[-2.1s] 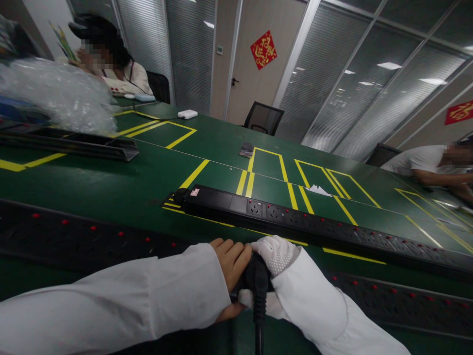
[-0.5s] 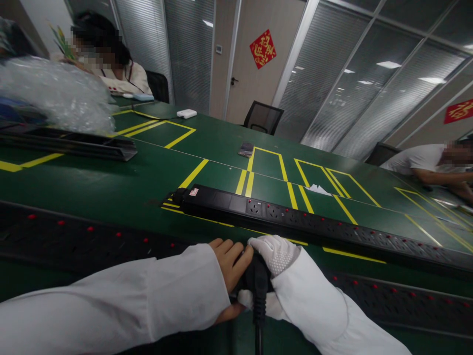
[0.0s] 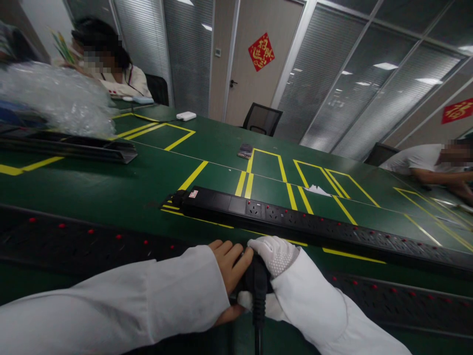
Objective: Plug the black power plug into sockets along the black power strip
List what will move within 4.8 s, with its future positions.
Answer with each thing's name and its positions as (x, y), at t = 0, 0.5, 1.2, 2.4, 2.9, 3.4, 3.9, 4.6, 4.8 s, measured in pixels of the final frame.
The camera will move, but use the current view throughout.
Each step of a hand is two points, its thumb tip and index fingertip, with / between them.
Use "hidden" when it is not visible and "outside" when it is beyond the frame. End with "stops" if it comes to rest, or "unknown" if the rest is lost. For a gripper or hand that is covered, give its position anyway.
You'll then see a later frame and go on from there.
left hand: (240, 301)/(251, 250) (239, 303)/(250, 251) (241, 303)/(250, 250) (241, 300)/(249, 245) (238, 301)/(251, 240) (240, 301)/(251, 242) (240, 297)/(251, 240) (241, 297)/(250, 240) (242, 296)/(248, 245)
right hand: (261, 248)/(248, 242) (261, 250)/(251, 247) (257, 248)/(253, 249) (256, 246)/(249, 240) (255, 245)/(249, 232) stops

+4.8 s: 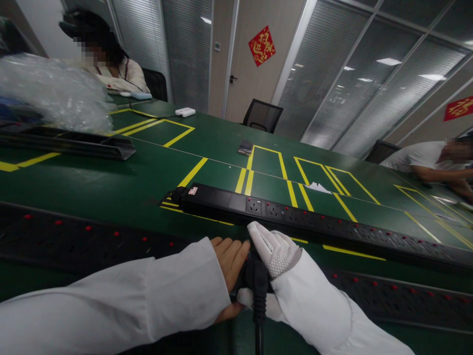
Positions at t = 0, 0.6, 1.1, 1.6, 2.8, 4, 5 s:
black power plug with cord: (257, 275) (258, 274) (258, 274) (257, 274) (307, 277) (287, 281) (284, 293)
left hand: (242, 293)/(248, 242) (241, 296)/(249, 242) (239, 297)/(250, 240) (239, 295)/(250, 242) (250, 296)/(252, 241) (248, 304)/(251, 241) (274, 302)/(270, 247)
right hand: (258, 251)/(251, 227) (258, 251)/(250, 231) (253, 253)/(249, 235) (252, 255)/(247, 239) (287, 275)/(287, 251) (276, 275)/(276, 260) (287, 280)/(278, 275)

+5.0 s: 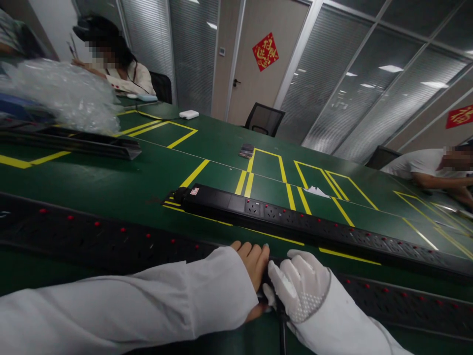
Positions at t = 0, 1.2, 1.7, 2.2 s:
black power plug with cord: (277, 289) (234, 273) (235, 271) (235, 269)
left hand: (267, 299)/(266, 247) (205, 285)/(231, 244) (223, 282)/(230, 243) (225, 287)/(231, 244)
right hand: (280, 277)/(272, 273) (228, 272)/(234, 260) (229, 280)/(231, 261) (227, 271)/(230, 250)

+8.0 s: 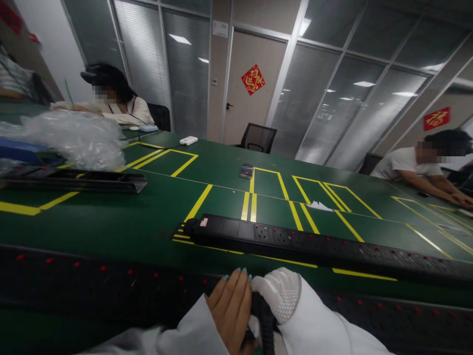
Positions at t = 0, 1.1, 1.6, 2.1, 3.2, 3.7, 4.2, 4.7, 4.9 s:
left hand: (253, 325)/(253, 286) (257, 326)/(253, 286) (258, 326)/(253, 287) (256, 325)/(253, 287) (242, 297)/(252, 284) (245, 316)/(252, 287) (250, 334)/(252, 288) (242, 299)/(253, 285) (240, 301)/(253, 287)
right hand: (249, 310)/(257, 289) (252, 310)/(252, 285) (254, 307)/(257, 288) (252, 308)/(256, 288) (262, 283)/(258, 287) (251, 304)/(257, 290) (248, 310)/(255, 289) (258, 294)/(260, 291) (254, 301)/(260, 293)

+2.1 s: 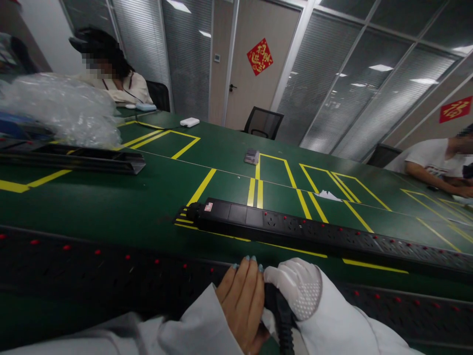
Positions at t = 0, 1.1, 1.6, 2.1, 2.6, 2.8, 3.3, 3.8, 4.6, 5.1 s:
black power plug with cord: (276, 302) (272, 298) (274, 299) (274, 301) (274, 300) (274, 302) (274, 301) (274, 298) (271, 293) (270, 288)
left hand: (267, 315)/(263, 275) (252, 286)/(263, 272) (256, 306)/(263, 275) (262, 326)/(262, 276) (253, 289)/(264, 274) (251, 291)/(264, 276) (253, 293)/(263, 273) (253, 290)/(263, 273) (255, 285)/(264, 271) unknown
right hand: (263, 298)/(266, 277) (273, 271)/(269, 276) (265, 295)/(268, 279) (261, 302)/(265, 278) (269, 283)/(270, 279) (264, 290)/(270, 282) (269, 287)/(269, 278) (263, 298)/(263, 275) (277, 276)/(268, 274) (274, 278)/(269, 274)

